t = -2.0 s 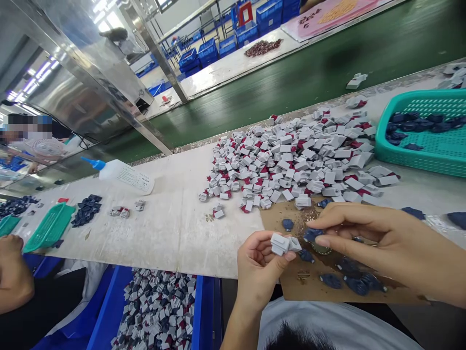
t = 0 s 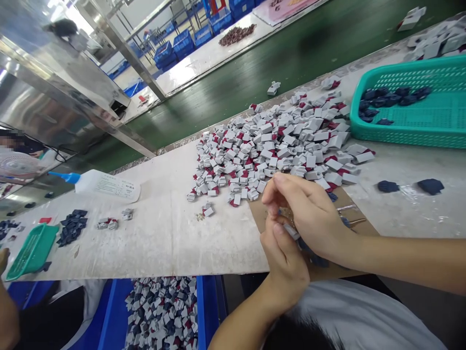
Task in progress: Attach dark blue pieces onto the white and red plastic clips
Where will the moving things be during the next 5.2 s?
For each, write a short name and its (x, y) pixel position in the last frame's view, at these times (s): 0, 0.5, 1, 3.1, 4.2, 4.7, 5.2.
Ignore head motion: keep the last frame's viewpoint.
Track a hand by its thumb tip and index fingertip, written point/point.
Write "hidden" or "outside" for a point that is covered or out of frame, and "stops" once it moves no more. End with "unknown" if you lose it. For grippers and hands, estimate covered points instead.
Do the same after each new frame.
white and red plastic clip: hidden hidden hidden hidden (257, 238) (264, 241) (273, 240)
left hand: (273, 223)/(293, 215) (268, 202)/(281, 205) (271, 208)/(280, 220) (181, 123)/(187, 134) (264, 248)/(251, 226) (274, 247)/(261, 232) (284, 245)/(271, 233)
right hand: (272, 171)/(267, 203) (274, 142)/(261, 178) (258, 167)/(239, 210) (374, 101)/(373, 98) (315, 230)/(300, 226) (305, 229)/(301, 220) unknown

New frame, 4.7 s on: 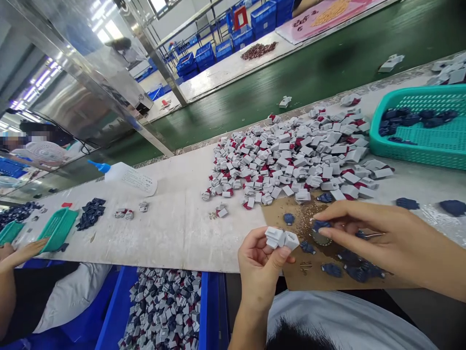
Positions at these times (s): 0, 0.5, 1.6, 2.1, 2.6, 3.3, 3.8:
white and red plastic clip: (281, 239) (289, 240) (296, 245) (300, 247) (271, 211) (239, 207) (248, 202)
dark blue plastic piece: (320, 225) hidden (313, 248) (316, 253) (282, 222) (253, 213) (254, 222)
left hand: (292, 245)/(278, 232) (301, 245)/(287, 234) (306, 238)/(303, 245) (294, 241)/(302, 248) (256, 202)/(268, 206) (221, 201)/(233, 201) (230, 194)/(242, 194)

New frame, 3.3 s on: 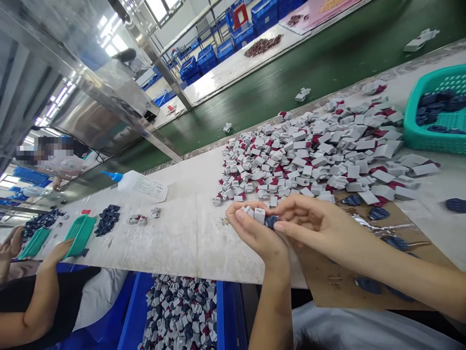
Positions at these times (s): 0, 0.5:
white and red plastic clip: (255, 215) (264, 210)
dark blue plastic piece: (272, 222) (273, 232)
left hand: (235, 209)/(248, 208) (244, 201)/(257, 201)
right hand: (270, 218)/(274, 219) (280, 225)/(291, 222)

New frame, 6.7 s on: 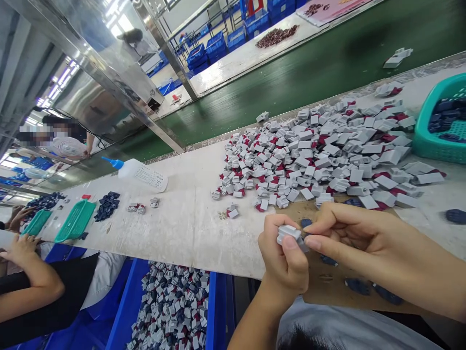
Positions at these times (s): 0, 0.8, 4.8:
white and red plastic clip: (289, 235) (313, 236) hidden
dark blue plastic piece: (305, 237) (335, 242) hidden
left hand: (288, 231)/(297, 231) (314, 230)/(320, 237) (268, 203)/(264, 180)
right hand: (303, 244)/(311, 247) (341, 150)/(304, 159) (267, 137)/(268, 140)

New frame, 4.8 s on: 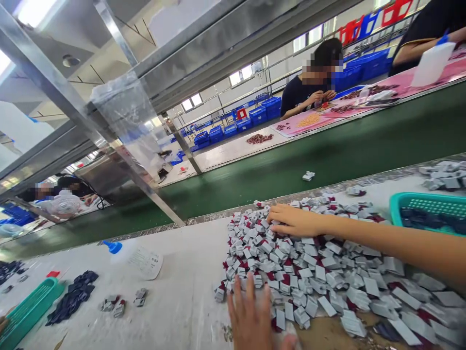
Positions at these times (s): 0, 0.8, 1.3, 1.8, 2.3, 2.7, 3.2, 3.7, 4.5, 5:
white and red plastic clip: hidden (239, 254) (215, 254) (226, 255) (254, 252) (257, 237) (230, 272) outside outside outside
white plastic clip: (309, 176) (309, 176) (236, 199) (266, 218) hidden hidden hidden hidden hidden hidden
left hand: (286, 315)/(275, 279) (241, 254)/(234, 245) (216, 248)/(216, 247) (224, 252)/(223, 245) (255, 254)/(250, 242) (260, 243)/(252, 227) (237, 278)/(220, 255) outside/(250, 345) outside outside
right hand: (270, 228)/(271, 227) (275, 187)/(274, 178) (238, 202)/(237, 198) (261, 223)/(257, 218) unknown

